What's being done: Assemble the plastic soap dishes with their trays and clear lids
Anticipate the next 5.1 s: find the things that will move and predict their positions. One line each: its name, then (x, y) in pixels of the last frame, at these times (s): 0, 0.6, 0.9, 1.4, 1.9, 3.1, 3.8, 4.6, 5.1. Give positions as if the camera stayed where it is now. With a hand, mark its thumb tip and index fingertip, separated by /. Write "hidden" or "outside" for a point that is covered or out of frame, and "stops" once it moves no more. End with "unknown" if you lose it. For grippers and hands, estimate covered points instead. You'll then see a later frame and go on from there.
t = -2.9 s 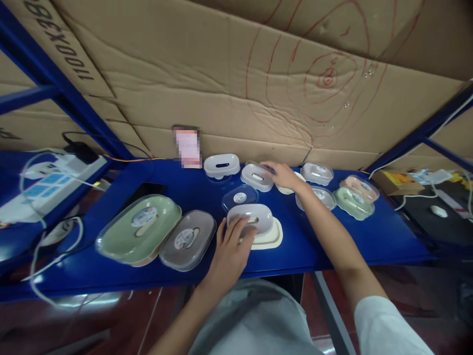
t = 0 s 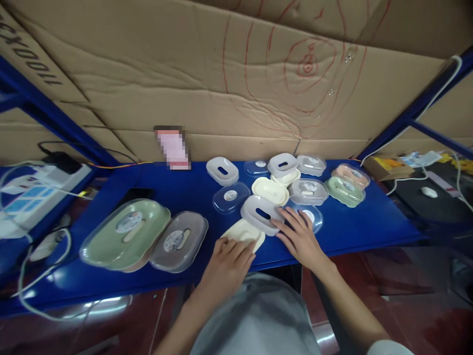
gray slotted soap tray: (263, 214) (263, 209) (263, 209) (262, 210) (244, 241) (251, 245) (233, 194) (184, 188) (184, 188)
cream soap dish base: (244, 237) (246, 245) (246, 242) (238, 251) hidden hidden hidden hidden hidden
clear lid with sticker: (310, 217) (310, 217) (310, 217) (310, 217) (310, 217) (248, 241) (229, 191) (184, 184) (184, 184)
gray slotted soap tray: (222, 171) (222, 171) (222, 171) (222, 171) (222, 171) (222, 171) (222, 171) (222, 171) (232, 191)
clear lid with sticker: (231, 197) (231, 197) (231, 197) (231, 197) (231, 197) (231, 197) (231, 197) (243, 218) (250, 235)
left hand: (252, 255)/(257, 244) (219, 239)/(231, 239) (236, 244)/(237, 233) (237, 274)/(243, 260) (243, 264)/(248, 241) (249, 262)/(243, 229) (235, 254)/(228, 232) (244, 252)/(247, 232) (240, 255)/(243, 250)
right hand: (281, 235)/(269, 220) (260, 260)/(255, 228) (259, 247)/(256, 227) (271, 237)/(267, 217) (268, 254)/(257, 239) (257, 269)/(247, 240) (238, 213)/(232, 185) (234, 196)/(229, 188) (249, 202)/(240, 192)

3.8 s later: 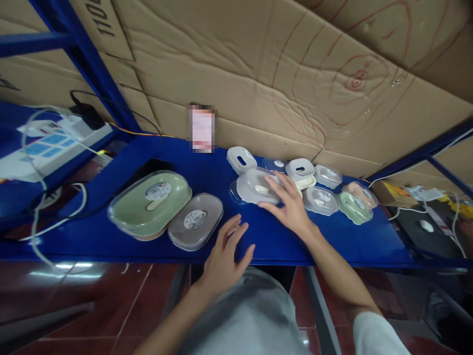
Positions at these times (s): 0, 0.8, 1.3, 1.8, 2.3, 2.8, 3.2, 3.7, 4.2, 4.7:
gray slotted soap tray: (259, 187) (207, 172) stops
clear lid with sticker: (259, 183) (208, 168) stops
gray slotted soap tray: (242, 160) (242, 160) (251, 185) (252, 194) (252, 194) (274, 181) (285, 185) (282, 204) (282, 207) (276, 205)
cream soap dish base: (288, 190) (288, 190) (288, 190) (284, 193) (278, 189) hidden hidden hidden hidden hidden
clear lid with sticker: (238, 192) (255, 213) (259, 231) (259, 230) (257, 232) (256, 229) (255, 229) (263, 223) (278, 204) (273, 202)
left hand: (250, 246)/(249, 223) (255, 246)/(262, 227) (253, 247)/(256, 244) (255, 248)/(257, 243) (254, 248)/(260, 236) (253, 246)/(257, 236) (254, 245)/(258, 233) (254, 236)/(256, 226) (273, 218)/(277, 208) (268, 217)/(272, 201)
right hand: (259, 207)/(261, 178) (256, 190)/(250, 181) (265, 199)/(258, 187) (300, 187)/(297, 178) (275, 202)/(272, 189) (285, 202)/(278, 195) (283, 202)/(281, 187) (286, 220)/(279, 209) (285, 222)/(285, 199) (284, 212)/(277, 194)

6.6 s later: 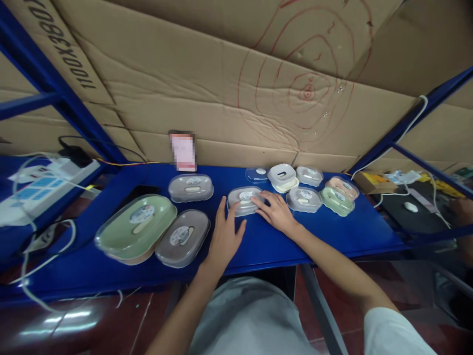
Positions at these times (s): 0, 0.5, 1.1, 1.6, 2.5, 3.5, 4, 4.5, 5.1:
gray slotted soap tray: (245, 201) (229, 182) stops
clear lid with sticker: (245, 198) (230, 178) stops
gray slotted soap tray: (282, 175) (287, 175) (260, 204) (253, 213) (249, 211) (247, 210) (248, 209) (248, 208) (276, 174)
cream soap dish base: (286, 184) (277, 184) (261, 224) hidden hidden hidden hidden hidden hidden
clear lid with sticker: (257, 174) (257, 174) (257, 174) (257, 174) (259, 183) (247, 207) (249, 206) (249, 205) (278, 171)
left hand: (242, 219)/(240, 204) (247, 222)/(248, 208) (255, 232)/(256, 217) (250, 227)/(248, 208) (246, 226)/(241, 216) (244, 222)/(235, 200) (243, 222)/(237, 202) (243, 220)/(236, 200) (239, 197)/(235, 179)
right hand: (258, 210)/(251, 198) (271, 191)/(273, 178) (258, 205)/(251, 194) (256, 226)/(244, 219) (257, 192)/(258, 179) (254, 220)/(241, 211) (257, 219)/(244, 211) (256, 217)/(246, 206) (266, 187)/(260, 175)

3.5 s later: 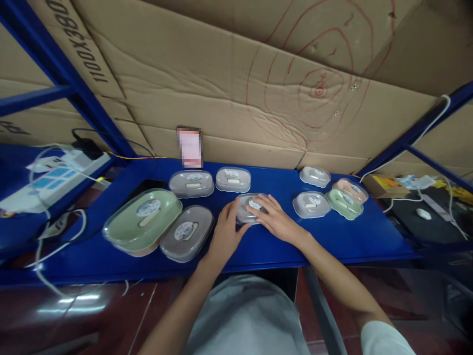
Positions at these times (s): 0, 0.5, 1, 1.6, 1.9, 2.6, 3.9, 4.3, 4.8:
gray slotted soap tray: (191, 184) (191, 184) (191, 184) (191, 184) (191, 184) (191, 184) (191, 184) (210, 170) (271, 174)
clear lid with sticker: (191, 180) (191, 180) (191, 180) (191, 180) (191, 180) (191, 180) (191, 180) (210, 166) (273, 170)
gray slotted soap tray: (233, 180) (233, 180) (233, 180) (235, 180) (259, 182) (249, 179) hidden hidden (247, 187)
cream soap dish base: hidden hidden hidden hidden hidden hidden (251, 208) (251, 208) (274, 202)
clear lid with sticker: (233, 177) (233, 177) (233, 177) (240, 176) (268, 178) (248, 171) stops
gray slotted soap tray: (251, 209) (254, 208) (254, 207) (285, 175) (284, 181) (279, 185) (293, 172) stops
clear lid with sticker: (252, 206) (254, 205) (254, 204) (285, 171) (283, 176) (292, 174) hidden hidden hidden
left hand: (248, 221)/(240, 198) (248, 221)/(242, 200) (248, 220)/(241, 199) (244, 195)/(241, 178) (254, 180)/(252, 173) (258, 189)/(254, 180) (263, 187)/(259, 177) (267, 189)/(263, 180) (263, 186)/(263, 179)
right hand: (258, 220)/(246, 209) (261, 219)/(249, 210) (260, 217)/(251, 206) (271, 187)/(266, 175) (276, 181)/(277, 170) (269, 190)/(272, 184) (220, 180)/(213, 162) (220, 182)/(214, 159) (273, 174)/(274, 165)

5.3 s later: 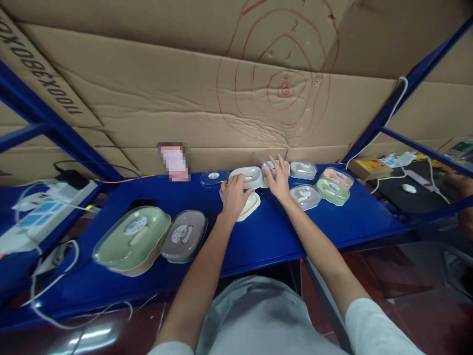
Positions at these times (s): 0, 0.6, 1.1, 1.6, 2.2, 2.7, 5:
gray slotted soap tray: (246, 178) (250, 168) (234, 175) (224, 174) stops
clear lid with sticker: (268, 170) (267, 179) (267, 190) (267, 190) (267, 190) hidden hidden
gray slotted soap tray: (305, 197) (305, 197) (305, 197) (297, 202) (286, 205) (282, 200) (283, 201)
clear lid with sticker: (305, 194) (305, 194) (301, 195) (298, 196) (299, 188) stops
cream soap dish base: hidden hidden hidden hidden hidden (290, 226) (290, 215)
gray slotted soap tray: (303, 172) (303, 172) (303, 172) (303, 172) (303, 172) (303, 174) (257, 164)
small green soap tray: (333, 191) (333, 191) (333, 191) (333, 191) (333, 191) (333, 191) (329, 202)
left hand: (251, 188)/(249, 182) (249, 181)/(243, 183) (241, 183)/(248, 174) (276, 201)/(278, 193) (288, 215)/(289, 211) (281, 209)/(290, 206) (286, 223)/(293, 223)
right hand: (266, 168)/(268, 158) (252, 175)/(251, 163) (274, 181)/(276, 169) (300, 199)/(295, 187) (301, 173)/(300, 162) (302, 173)/(303, 168) (335, 209)/(335, 205)

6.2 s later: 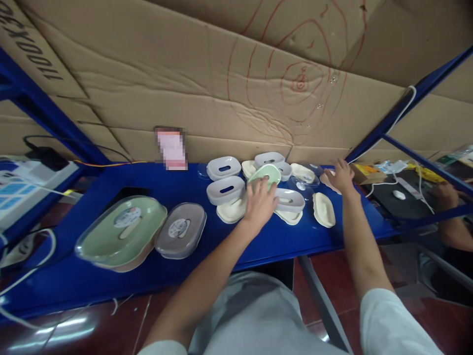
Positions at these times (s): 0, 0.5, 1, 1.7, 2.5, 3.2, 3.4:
pink soap tray: (330, 181) (331, 191) (332, 191) (296, 169) stops
clear lid with sticker: (336, 176) (339, 179) (343, 183) stops
larger gray soap tray: (180, 231) (180, 231) (180, 231) (184, 226) (231, 243) (293, 195) (295, 197)
larger clear lid with sticker: (179, 228) (179, 228) (179, 228) (185, 219) (224, 179) (222, 167) (222, 167)
larger cream soap dish base: hidden hidden hidden hidden hidden (240, 224) (244, 166)
left hand: (277, 197)/(276, 186) (278, 198)/(278, 192) (280, 198)/(277, 194) (209, 233)/(208, 214) (230, 188)/(235, 184) (239, 239)/(240, 235) (243, 181)/(242, 178)
right hand: (325, 169)/(327, 162) (339, 185)/(342, 182) (329, 193)/(331, 190) (295, 179)/(288, 172) (230, 269)/(229, 245) (295, 197)/(287, 184) (293, 204)/(288, 192)

